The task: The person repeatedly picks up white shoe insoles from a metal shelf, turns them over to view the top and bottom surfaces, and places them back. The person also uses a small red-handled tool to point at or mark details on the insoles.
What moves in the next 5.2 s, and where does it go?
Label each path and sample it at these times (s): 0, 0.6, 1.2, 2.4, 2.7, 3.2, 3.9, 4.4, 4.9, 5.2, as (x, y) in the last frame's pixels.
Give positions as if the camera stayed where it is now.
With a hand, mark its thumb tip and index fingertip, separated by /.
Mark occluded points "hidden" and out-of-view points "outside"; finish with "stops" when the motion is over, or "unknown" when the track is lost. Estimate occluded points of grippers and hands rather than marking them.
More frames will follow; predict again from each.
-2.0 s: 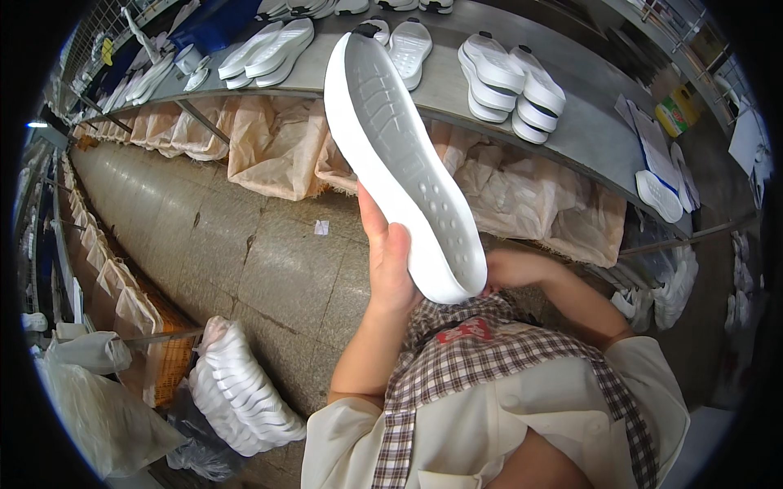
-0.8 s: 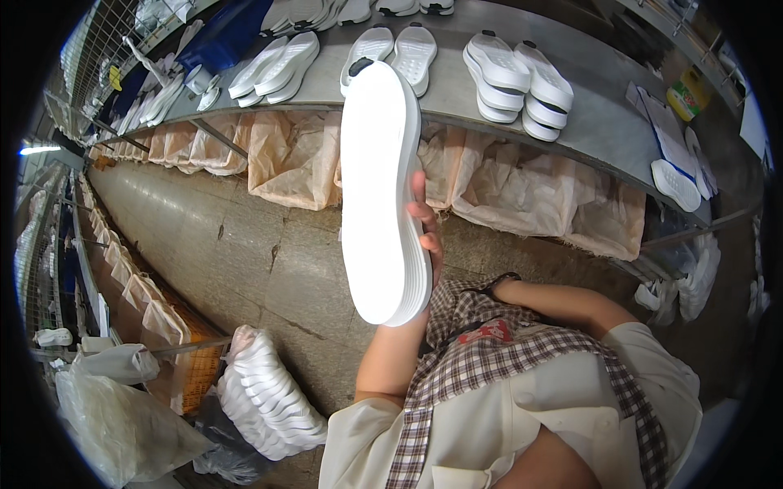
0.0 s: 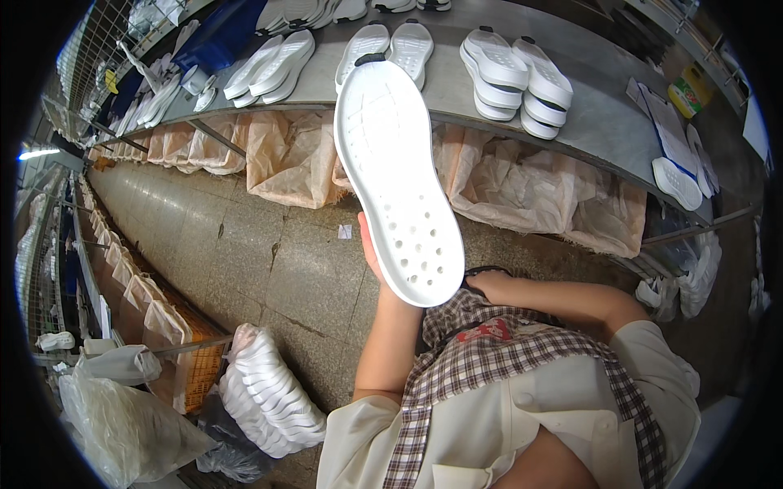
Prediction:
white sole with black toe tip: (396, 183) (441, 173) (446, 176) (684, 177) (686, 175) (686, 175) (686, 175) hidden hidden hidden
red pen: hidden (562, 232) (613, 231) (712, 214) (549, 240) hidden hidden hidden hidden hidden
white sole with black tread: hidden hidden hidden hidden outside outside outside outside (343, 7) (223, 126)
white sole with black tread: hidden hidden hidden hidden hidden outside hidden hidden hidden (203, 91)
left hand: (358, 212)/(398, 175) (391, 211)/(449, 174) (397, 216)/(448, 186) (498, 301)/(500, 295) (473, 281)/(477, 276) (391, 277)/(402, 264) (315, 237)/(314, 239) (344, 232)/(340, 229) (280, 128)/(269, 119) (211, 128)/(214, 132)
right hand: (480, 292)/(473, 288) (534, 226)/(523, 221) (598, 231)/(582, 196) (705, 205)/(716, 210) (541, 255)/(541, 227) (433, 304)/(432, 300) outside outside outside/(357, 1) (264, 115)/(275, 101)

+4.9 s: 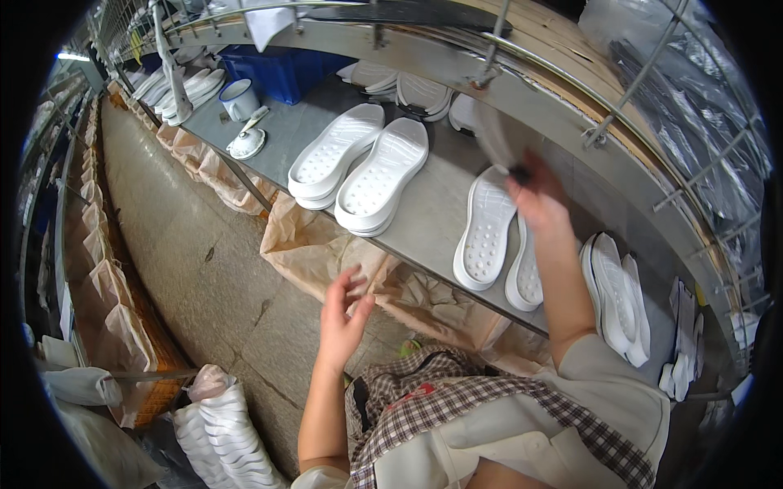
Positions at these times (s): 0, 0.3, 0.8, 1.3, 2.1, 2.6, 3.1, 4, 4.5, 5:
white sole with black tread: (499, 141) (295, 278) (248, 331) (256, 345) (242, 320) (200, 309) (190, 316) (201, 311) (245, 311) (214, 307)
white sole with black tread: hidden (290, 256) (246, 347) (250, 360) (233, 333) (186, 318) (173, 324) (173, 306) (217, 295) (201, 308)
left hand: (374, 298)/(354, 267) (278, 286)/(268, 257) (264, 317)/(282, 316) (277, 329)/(295, 326) (236, 311)/(266, 304) (192, 298)/(231, 278) (190, 298)/(218, 285) (206, 320)/(218, 287) (232, 317)/(226, 287) (210, 305)/(227, 281)
right hand: (532, 153)/(520, 144) (380, 316)/(386, 275) (246, 315)/(240, 302) (232, 331)/(232, 313) (230, 318)/(233, 276) (223, 324)/(222, 293) (211, 334)/(211, 302) (229, 355)/(227, 297) (261, 342)/(254, 295) (276, 309)/(244, 287)

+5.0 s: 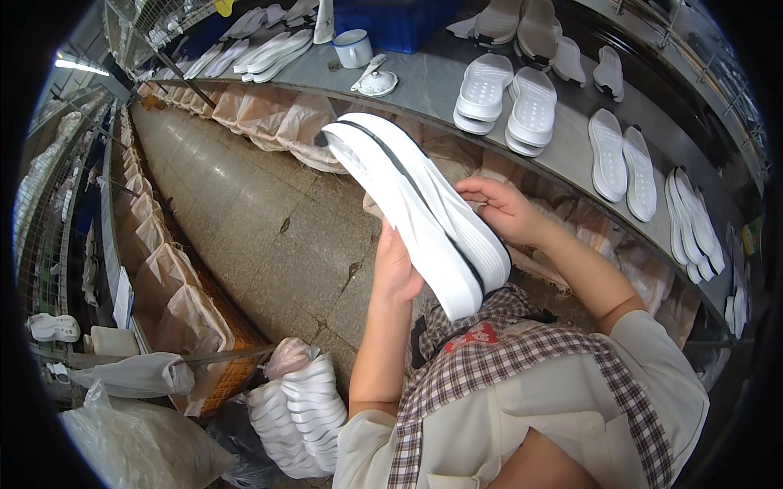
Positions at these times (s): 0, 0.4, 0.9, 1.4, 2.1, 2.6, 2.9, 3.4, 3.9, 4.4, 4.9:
white sole with black tread: (401, 222) (397, 224) (400, 234) (370, 239) (408, 209) (443, 183) (511, 145) (496, 170) (486, 179) (428, 213) (466, 198)
white sole with black tread: (431, 202) (430, 204) (426, 213) (390, 207) (390, 235) (385, 237) (385, 237) (397, 237) (400, 238) (401, 243) (438, 211)
left hand: (406, 216)/(412, 195) (413, 228)/(409, 196) (416, 256)/(411, 207) (381, 227)/(390, 204) (393, 217)/(400, 195) (364, 221)/(403, 192) (356, 221)/(389, 187) (366, 214)/(405, 183) (373, 220)/(408, 193) (386, 229)/(431, 192) (444, 222)/(456, 203)
right hand: (479, 214)/(451, 191) (477, 228)/(449, 196) (467, 282)/(443, 223) (454, 279)/(431, 223) (468, 243)/(448, 209) (520, 251)/(480, 193) (586, 188)/(529, 160) (570, 202)/(516, 184) (553, 226)/(513, 187) (469, 311)/(461, 243) (474, 294)/(513, 213)

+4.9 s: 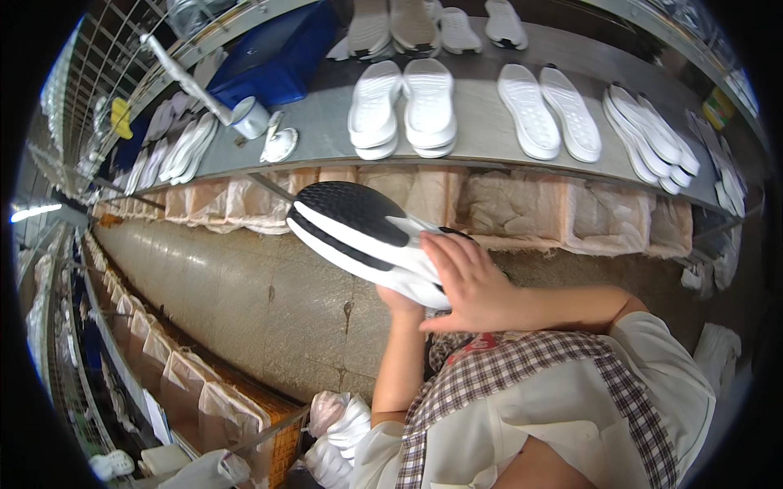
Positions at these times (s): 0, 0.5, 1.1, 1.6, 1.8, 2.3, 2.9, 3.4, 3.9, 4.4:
white sole with black tread: (385, 235) (299, 308) (265, 364) (241, 314) (239, 308) (240, 316) (236, 325) (241, 327) (244, 326) (238, 337)
white sole with black tread: (365, 259) (286, 329) (261, 388) (232, 333) (230, 329) (233, 336) (232, 347) (239, 353) (240, 351) (236, 363)
small white brush: (270, 134) (270, 134) (267, 139) (280, 134) (281, 123) (257, 94) (204, 241) (202, 312) (205, 310) (184, 237)
left hand: (380, 261)/(386, 237) (314, 332)/(316, 300) (249, 389)/(243, 353) (223, 333)/(223, 300) (220, 328)/(222, 296) (223, 335)/(224, 306) (227, 351)/(224, 321) (229, 357)/(233, 320) (231, 355)/(235, 319) (229, 372)/(220, 332)
right hand: (425, 325)/(427, 239) (342, 361)/(305, 310) (286, 152)/(281, 152) (278, 142)/(281, 127) (285, 128)/(284, 111) (259, 93)/(264, 90) (225, 225)/(218, 222) (232, 295)/(220, 299) (239, 291)/(224, 299) (213, 233)/(203, 224)

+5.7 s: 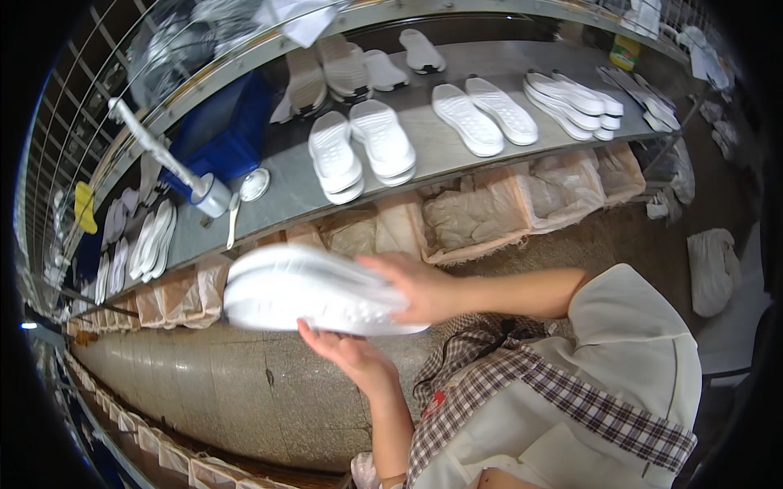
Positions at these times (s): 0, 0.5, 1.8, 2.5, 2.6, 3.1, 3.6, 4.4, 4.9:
white sole with black tread: (328, 271) (509, 94) (512, 108) stops
white sole with black tread: (324, 302) (512, 81) (514, 95) stops
white sole with black tread: (422, 51) (422, 51) (422, 51) (420, 59) (410, 55) (418, 68) (419, 47) (335, 306) (361, 339)
white sole with black tread: (384, 70) (384, 70) (384, 70) (384, 70) (384, 70) (384, 70) (371, 120) (343, 260) (376, 309)
left hand: (337, 332)/(297, 320) (487, 208)/(466, 179) (491, 161)/(485, 145) (452, 226)/(427, 214) (450, 227)/(423, 212) (450, 283)/(425, 272) (448, 272)/(424, 264) (330, 304)/(318, 303) (359, 334)/(361, 307)
right hand: (392, 318)/(358, 256) (529, 93)/(522, 90) (525, 93)/(532, 75) (437, 56)/(443, 54) (442, 49)/(448, 49) (428, 70)/(432, 59) (425, 38)/(425, 45) (406, 285)/(370, 232) (340, 304)/(329, 309)

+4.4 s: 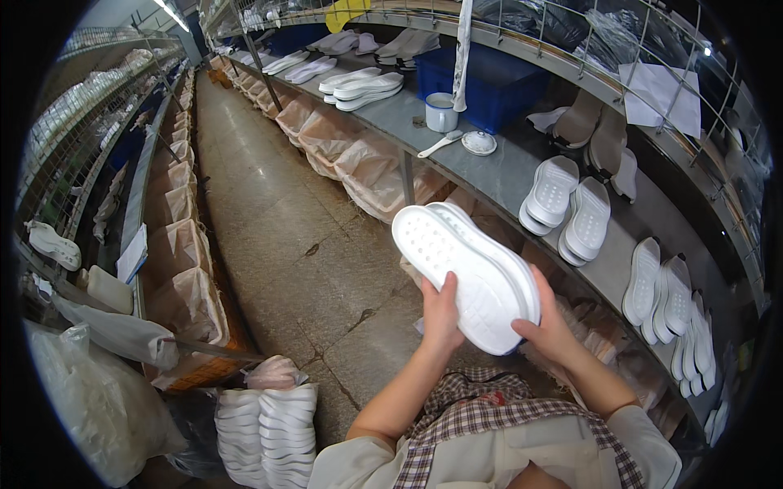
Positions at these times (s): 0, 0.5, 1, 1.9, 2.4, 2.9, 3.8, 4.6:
white sole with black tread: (459, 279) (443, 315) (448, 324) (441, 316) (439, 311) (431, 298) (449, 315) (434, 305)
white sole with black tread: (489, 259) (467, 311) (475, 322) (472, 303) (468, 301) (463, 286) (478, 276) (462, 294)
left hand: (453, 273)/(441, 261) (437, 310)/(462, 298) (445, 318)/(467, 303) (427, 301)/(468, 291) (426, 300)/(459, 289) (435, 303)/(452, 281) (439, 333)/(437, 291) (448, 294)/(469, 287)
right hand: (512, 322)/(532, 267) (471, 283)/(456, 276) (483, 291)/(463, 288) (507, 296)/(486, 276) (502, 310)/(485, 286) (503, 333)/(494, 299) (481, 356)/(477, 296) (497, 312)/(485, 290)

